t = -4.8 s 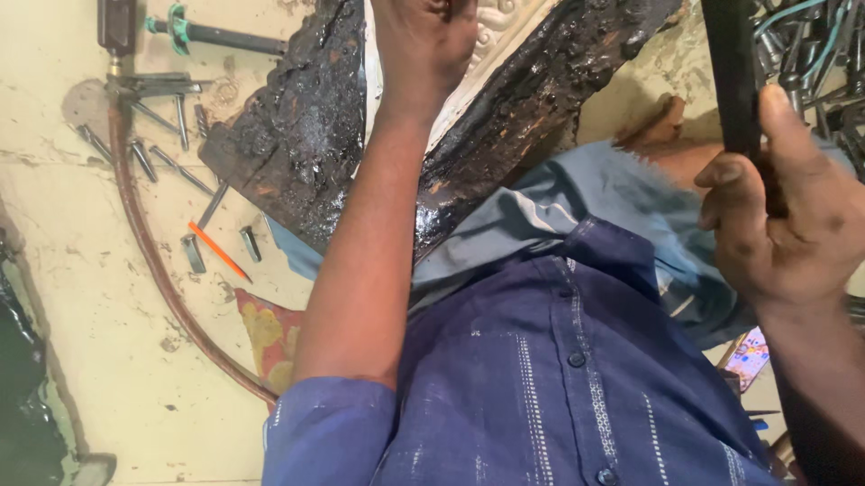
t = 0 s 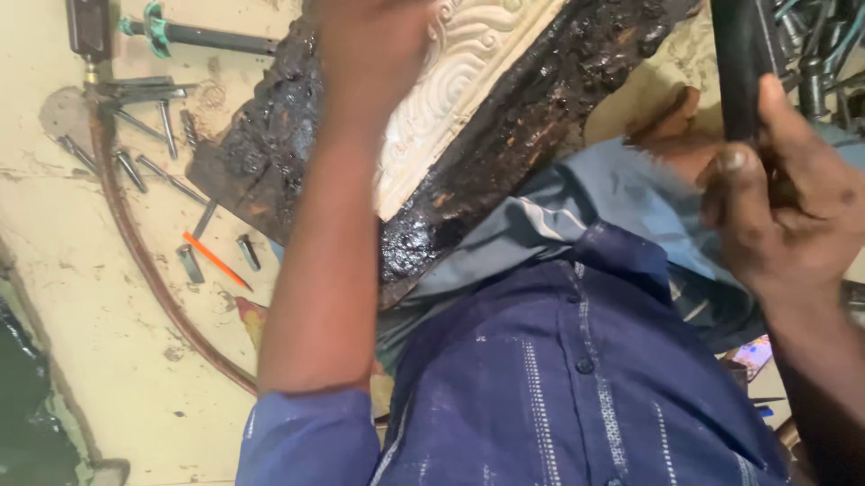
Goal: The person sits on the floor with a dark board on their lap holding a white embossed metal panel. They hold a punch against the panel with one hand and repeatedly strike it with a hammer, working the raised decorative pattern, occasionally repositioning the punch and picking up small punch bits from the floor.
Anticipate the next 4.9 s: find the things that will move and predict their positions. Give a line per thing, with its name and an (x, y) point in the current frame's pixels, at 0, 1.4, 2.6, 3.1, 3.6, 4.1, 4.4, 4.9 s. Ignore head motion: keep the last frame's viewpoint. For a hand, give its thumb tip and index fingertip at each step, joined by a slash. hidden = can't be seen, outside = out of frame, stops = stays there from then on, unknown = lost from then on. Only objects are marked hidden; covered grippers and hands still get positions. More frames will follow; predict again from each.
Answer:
hammer with black handle: (745, 74) (700, 60) (540, 47) (659, 30) (568, 53) (685, 32) (596, 42) (542, 62)
right hand: (735, 157)/(754, 99) (693, 167)/(690, 138) (618, 157)/(623, 77) (660, 141)/(678, 68) (647, 156)/(653, 89) (674, 140)/(668, 92) (643, 134)/(650, 94) (649, 162)/(652, 110)

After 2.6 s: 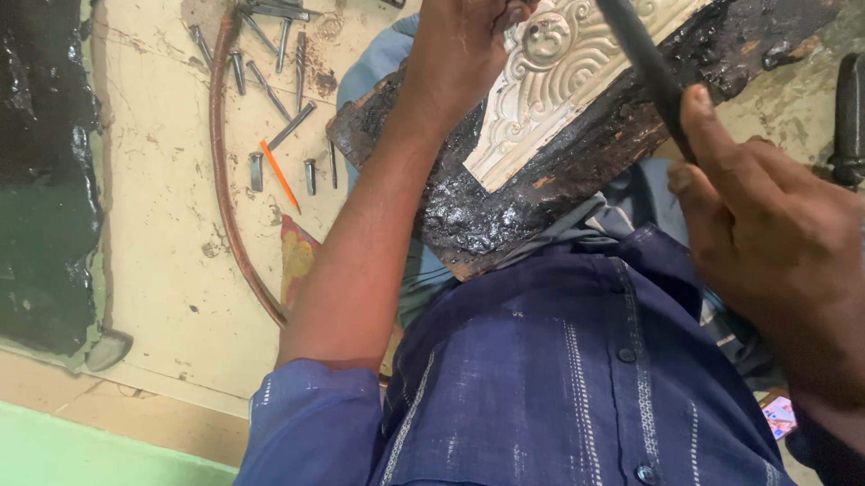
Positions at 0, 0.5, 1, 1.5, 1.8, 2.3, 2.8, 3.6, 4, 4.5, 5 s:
hammer with black handle: (642, 57) (762, 63) (667, 68) (783, 77) (694, 68) (635, 77) (748, 102) (730, 60) (737, 56) (649, 56) (747, 50)
left hand: (502, 18)/outside (515, 22)/(513, 4) (515, 27)/(508, 2) (516, 27)/(513, 2) (514, 37)/(526, 13) (508, 38)/(529, 16) (511, 48)/(529, 30) (498, 10)/outside (510, 22)/outside (510, 21)/outside (501, 15)/outside
right hand: (684, 179)/(712, 103) (730, 171)/(771, 101) (713, 182)/(739, 118) (742, 178)/(750, 130) (712, 167)/(732, 127) (709, 198)/(729, 144) (727, 193)/(761, 140) (745, 164)/(771, 93) (720, 157)/(736, 71) (703, 162)/(714, 100) (772, 125)/(782, 55)

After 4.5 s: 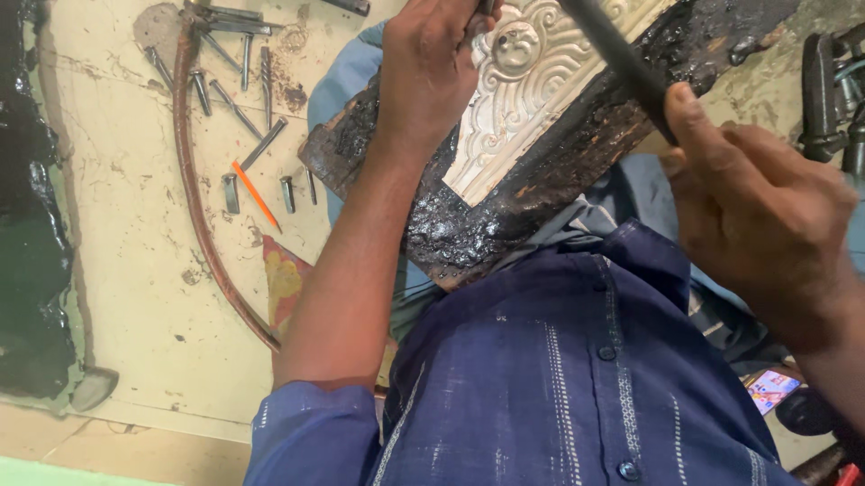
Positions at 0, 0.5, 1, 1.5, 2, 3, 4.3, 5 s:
hammer with black handle: (618, 54) (713, 45) (710, 54) (650, 61) (677, 85) (842, 65) (855, 98) (774, 71)
slim shiny steel punch: (487, 8) (474, 7) (462, 11) hidden hidden hidden hidden hidden
left hand: (477, 23)/outside (468, 18)/outside (469, 10)/(478, 5) (471, 38)/outside (468, 21)/outside (488, 30)/outside (501, 13)/(491, 36) (501, 21)/(491, 44)
right hand: (678, 155)/(685, 95) (742, 116)/(747, 49) (739, 138)/(747, 55) (710, 181)/(713, 112) (697, 198)/(724, 136) (802, 171)/(811, 135) (784, 177)/(839, 91) (743, 160)/(773, 70)

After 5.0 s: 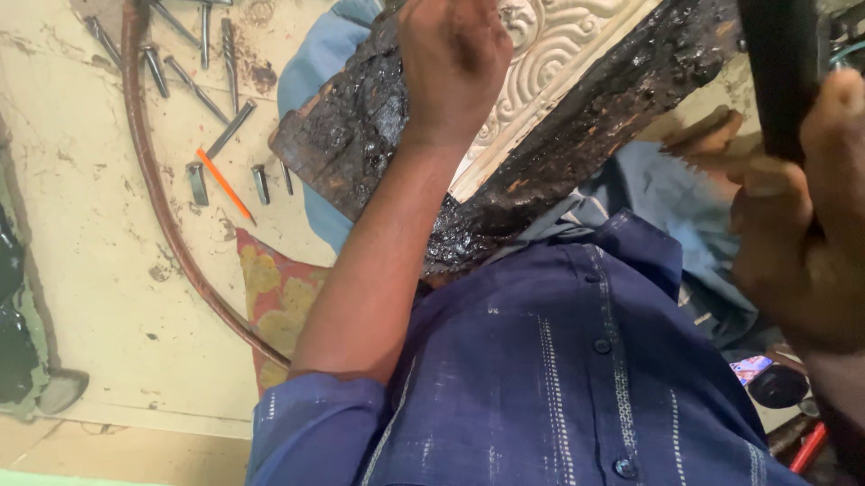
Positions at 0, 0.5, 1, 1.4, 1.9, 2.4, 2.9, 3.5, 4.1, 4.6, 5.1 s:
hammer with black handle: (784, 61) (674, 39) (767, 57) (667, 55) (840, 102) (711, 126) (681, 145) hidden hidden (734, 100) (691, 35)
slim shiny steel punch: hidden hidden hidden hidden hidden outside (279, 55) (174, 202) (206, 223) stops
thick dark steel punch: (230, 130) (230, 130) (230, 130) (230, 130) (230, 130) (230, 130) (230, 130) (230, 130) (253, 112) (183, 104) outside
left hand: outside/(481, 20) outside (500, 8)/(494, 10) (492, 21)/outside (505, 13)/(489, 18) outside (343, 51)/(341, 45) (227, 192)/(219, 200) (277, 119)/(275, 101) (276, 86)/(263, 78) outside
right hand: (743, 153)/(784, 61) (721, 148)/(725, 73) (707, 158)/(730, 81) (704, 163)/(729, 95) (761, 194)/(772, 148) (715, 226)/(714, 193) (675, 218)/(667, 188) (696, 194)/(695, 175) (668, 187)/(668, 159) (726, 209)/(723, 173) (718, 161)/(709, 104)

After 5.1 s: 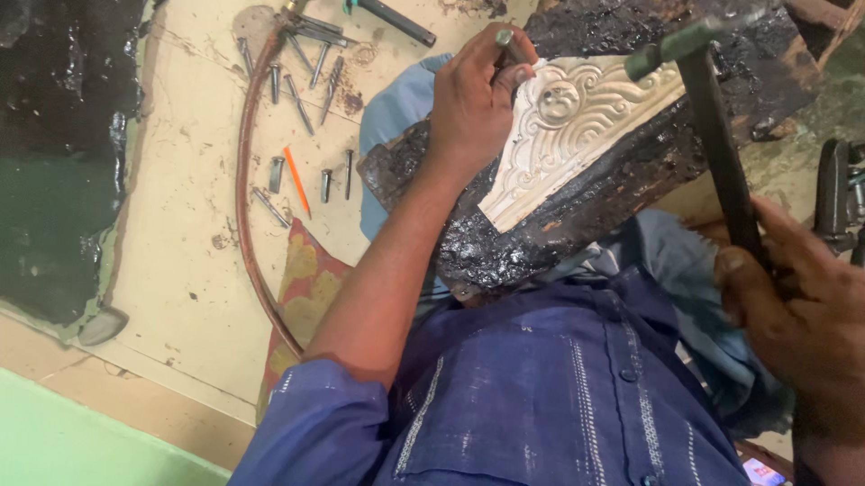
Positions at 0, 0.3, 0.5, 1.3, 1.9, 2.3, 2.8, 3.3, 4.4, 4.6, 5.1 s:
hammer with black handle: (715, 135) (721, 94) (693, 86) (639, 84) (644, 77) (822, 101) (638, 73) (732, 90) outside (850, 98) outside
thick dark steel punch: (510, 51) (509, 49) (519, 42) (525, 51) (523, 48) (515, 44) (520, 50) (521, 52) (547, 38) (549, 38) (534, 39)
left hand: (528, 62)/(520, 51) (519, 62)/(524, 43) (525, 61)/(533, 35) (521, 58)/(537, 16) (513, 60)/(535, 23) (508, 53)/(520, 35) (513, 58)/(527, 31) (510, 68)/(530, 40) (550, 47)/(560, 30) (559, 47)/(559, 33) (556, 46)/(546, 37)
right hand: (731, 248)/(727, 197) (747, 208)/(758, 138) (755, 186)/(756, 118) (723, 197)/(700, 119) (729, 201)/(719, 129) (759, 179)/(757, 98) (723, 186)/(704, 113) (738, 178)/(720, 107) (814, 212)/(864, 131) (760, 197)/(787, 117) (812, 212)/(836, 138)

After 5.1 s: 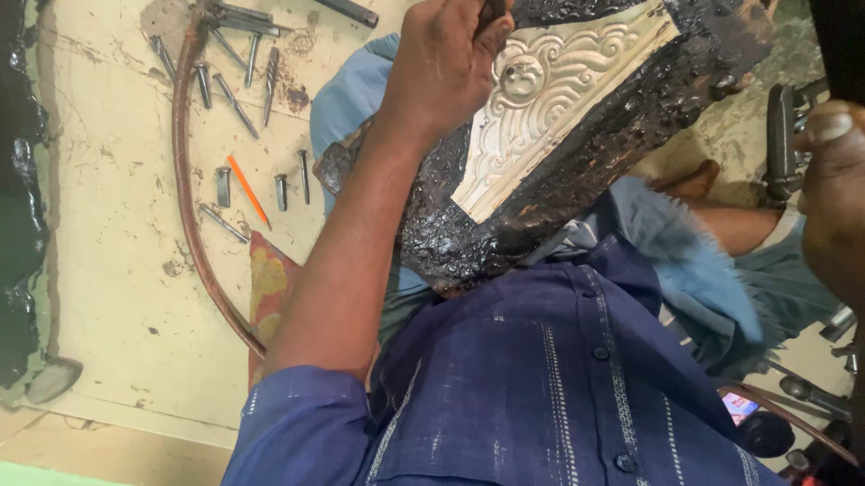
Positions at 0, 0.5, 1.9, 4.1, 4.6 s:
hammer with black handle: (842, 47) (640, 48) (796, 74) (778, 113) (767, 116)
right hand: (772, 162)/(790, 87) (719, 151)/(713, 82) (797, 148)/(817, 92) (752, 195)/(795, 121) (750, 219)/(769, 152)

